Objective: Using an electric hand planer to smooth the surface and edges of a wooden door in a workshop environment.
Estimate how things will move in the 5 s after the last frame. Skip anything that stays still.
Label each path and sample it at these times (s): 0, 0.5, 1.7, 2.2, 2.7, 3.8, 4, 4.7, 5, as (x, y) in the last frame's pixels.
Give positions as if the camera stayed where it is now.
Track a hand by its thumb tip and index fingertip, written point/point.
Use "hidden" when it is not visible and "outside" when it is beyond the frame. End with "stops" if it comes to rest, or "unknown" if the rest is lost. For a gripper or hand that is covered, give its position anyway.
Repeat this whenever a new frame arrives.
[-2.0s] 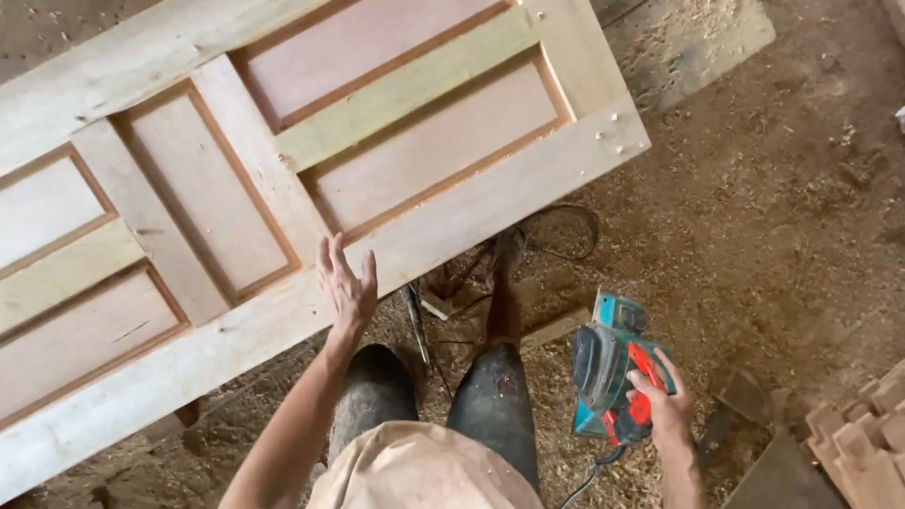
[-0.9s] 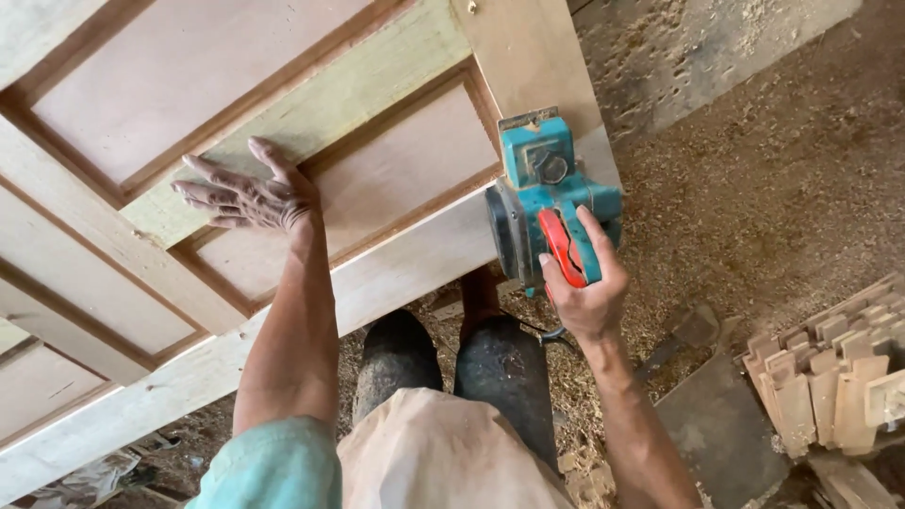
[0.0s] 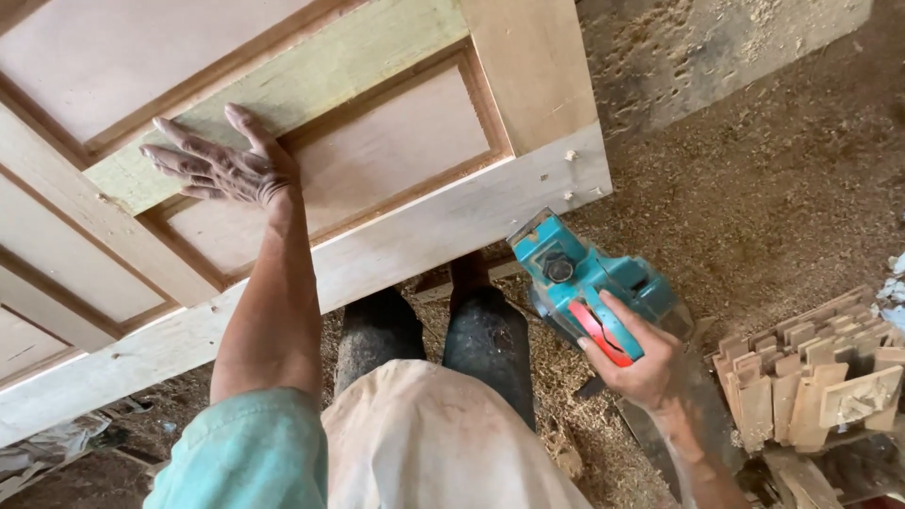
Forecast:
teal and red electric hand planer: (594, 290) (595, 219) (608, 194) (589, 171) (595, 115) (652, 128) (771, 156) (486, 4) outside
black power cord: hidden hidden (546, 303) (537, 272) (536, 258) (548, 272) (538, 329) (498, 227) (509, 207)
left hand: (226, 106)/(152, 123) (222, 104)/(150, 119) (226, 102)/(155, 121) (232, 103)/(157, 122) (234, 102)/(159, 123) (264, 107)/(192, 127) (246, 101)/(171, 125) (259, 102)/(167, 116) (249, 103)/(168, 120)
right hand: (584, 344)/(606, 294) (596, 274)/(610, 227) (621, 240)/(652, 202) (595, 217)/(629, 178) (614, 160)/(646, 110) (699, 177)/(733, 118) (829, 208)/(861, 173) (505, 43)/outside outside

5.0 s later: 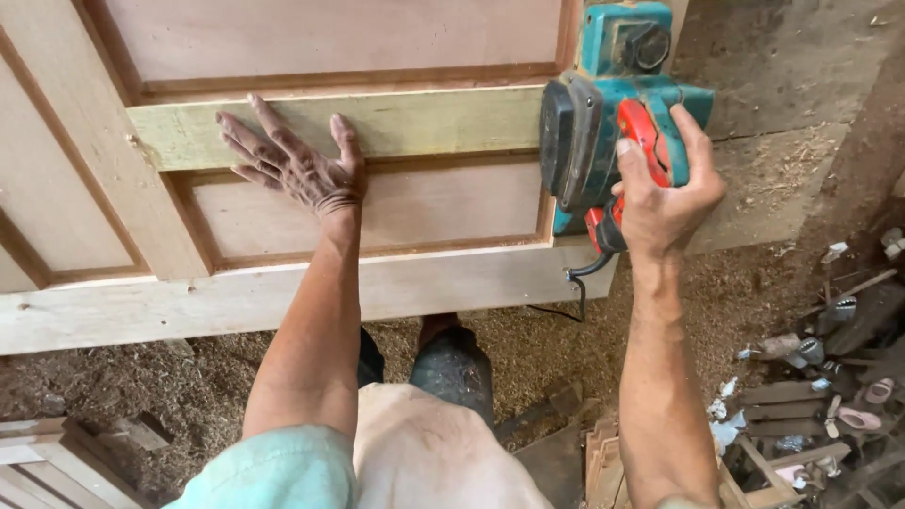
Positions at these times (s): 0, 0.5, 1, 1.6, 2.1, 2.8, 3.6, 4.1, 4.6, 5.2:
teal and red electric hand planer: (622, 120) (585, 292) (618, 163) (436, 421) (159, 380) (77, 314) outside outside outside outside
black power cord: (577, 311) (538, 351) (566, 317) outside (140, 505) (80, 442) outside outside outside outside
left hand: (335, 115)/(250, 102) (331, 117)/(250, 108) (339, 110)/(257, 103) (231, 218)/(151, 176) outside outside outside outside stops
right hand: (630, 140)/(673, 106) (589, 335)/(622, 313) (638, 179)/(678, 144) (434, 443)/(489, 425) (158, 418)/(194, 388) (81, 351)/(109, 321) outside outside outside outside

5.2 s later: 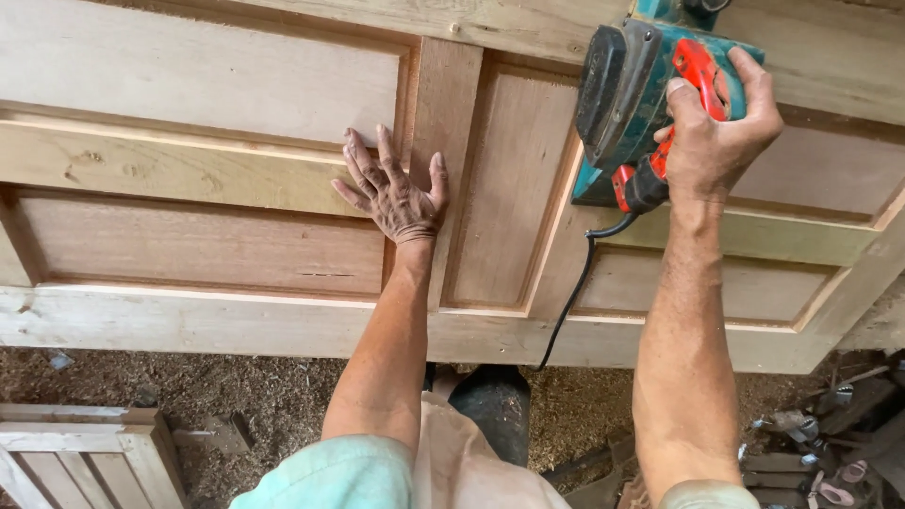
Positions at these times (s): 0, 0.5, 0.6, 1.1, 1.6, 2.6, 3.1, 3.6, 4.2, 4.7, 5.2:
teal and red electric hand planer: (662, 88) (643, 124) (660, 81) (616, 295) (490, 399) (393, 366) (398, 296) (392, 242) (433, 101) (430, 95) (481, 133)
black power cord: (574, 294) (567, 305) (579, 288) (533, 422) (424, 489) (331, 461) (327, 424) (344, 385) (392, 311) (394, 308) (412, 338)
left hand: (438, 154)/(379, 128) (440, 159)/(381, 131) (438, 155)/(380, 129) (437, 161)/(374, 135) (251, 260)/(189, 242) (270, 257)/(207, 241) (267, 259)/(202, 240) (268, 270)/(198, 245) (259, 276)/(194, 253) stops
right hand: (679, 87)/(726, 52) (659, 141)/(706, 104) (675, 89)/(728, 52) (634, 317)/(692, 289) (490, 433)/(526, 409) (394, 398)/(424, 381) (399, 319)/(444, 292) (396, 266)/(430, 238) (441, 90)/(496, 50) (444, 84)/(489, 45) (504, 148)/(559, 106)

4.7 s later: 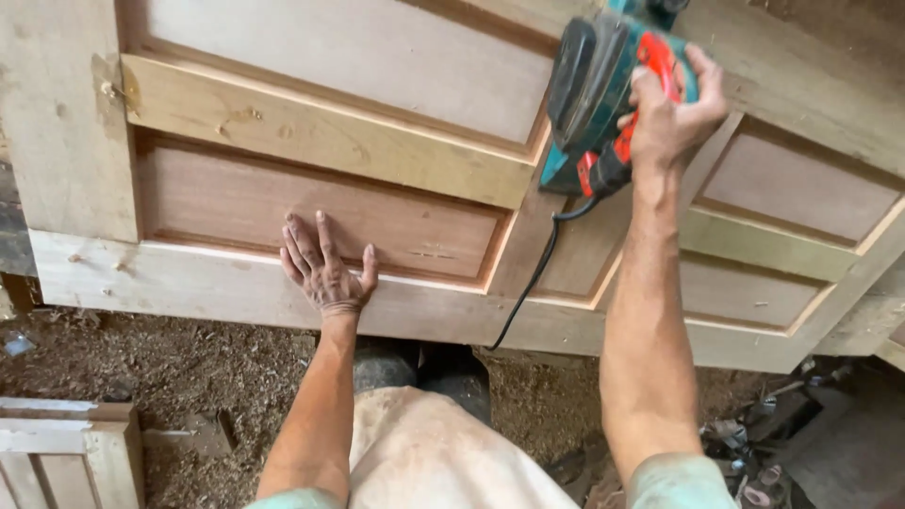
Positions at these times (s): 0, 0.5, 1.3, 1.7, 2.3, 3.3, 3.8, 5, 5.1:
teal and red electric hand planer: (617, 85) (675, 121) (572, 311) (609, 133) (615, 226) outside outside (689, 375) (672, 367)
black power cord: (534, 277) (555, 305) (548, 424) (553, 303) (587, 363) (514, 426) (506, 435) (643, 416) (638, 409)
left hand: (371, 245)/(318, 214) (371, 244)/(317, 214) (372, 99)/(313, 95) (389, 96)/(324, 91) (379, 91)/(308, 91) (511, 465)/(511, 462) (498, 490)/(497, 468) (607, 444)/(603, 432) (602, 443)/(597, 431)
right hand: (644, 76)/(686, 49) (708, 134)/(763, 104) (564, 335)/(603, 312) (595, 156)/(642, 130) (608, 253)/(646, 222) outside outside (688, 398)/(699, 370) (672, 394)/(680, 366)

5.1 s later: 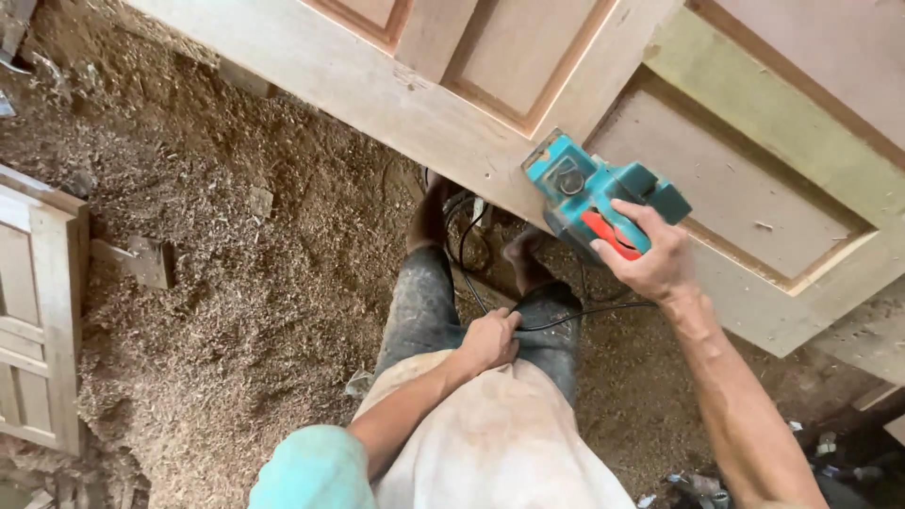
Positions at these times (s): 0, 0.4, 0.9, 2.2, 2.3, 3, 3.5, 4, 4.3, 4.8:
teal and red electric hand planer: (601, 202) (440, 93) (463, 131) (359, 67) (413, 89) outside outside outside outside outside
black power cord: (568, 317) (501, 284) (478, 317) (468, 271) (482, 289) (778, 380) outside outside outside outside
left hand: (513, 343)/(513, 329) (477, 319)/(477, 307) (465, 329)/(462, 327) (465, 310)/(459, 307) (472, 311)/(464, 309) (702, 356)/(706, 339) (875, 356)/(868, 348) (840, 59)/(802, 35) (833, 44)/(781, 30) (831, 44)/(783, 28)
right hand: (593, 244)/(612, 199) (417, 139)/(424, 95) (436, 182)/(444, 134) (332, 132)/(316, 68) (382, 147)/(374, 84) outside outside outside outside outside

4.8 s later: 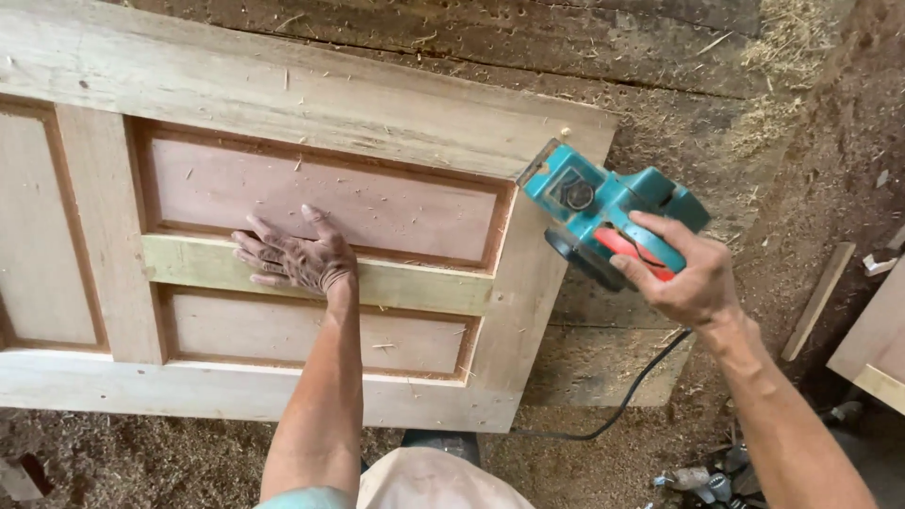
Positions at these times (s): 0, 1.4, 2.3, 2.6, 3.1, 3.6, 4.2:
teal and red electric hand planer: (611, 219) (594, 147) (622, 253) (651, 228) (507, 176) (298, 159) (638, 200)
black power cord: (615, 417) (625, 354) (631, 402) (637, 388) (571, 366) (443, 340) (632, 381)
left hand: (310, 208)/(248, 217) (305, 210)/(245, 220) (306, 209)/(245, 218) (307, 209)/(246, 218) (314, 208)/(244, 219) (290, 216)/(234, 214) (284, 218)/(232, 211)
right hand: (614, 260)/(631, 219) (615, 181)/(624, 132) (637, 292)/(650, 249) (667, 259)/(690, 219) (527, 208)/(532, 161) (320, 169)/(307, 119) (661, 229)/(676, 194)

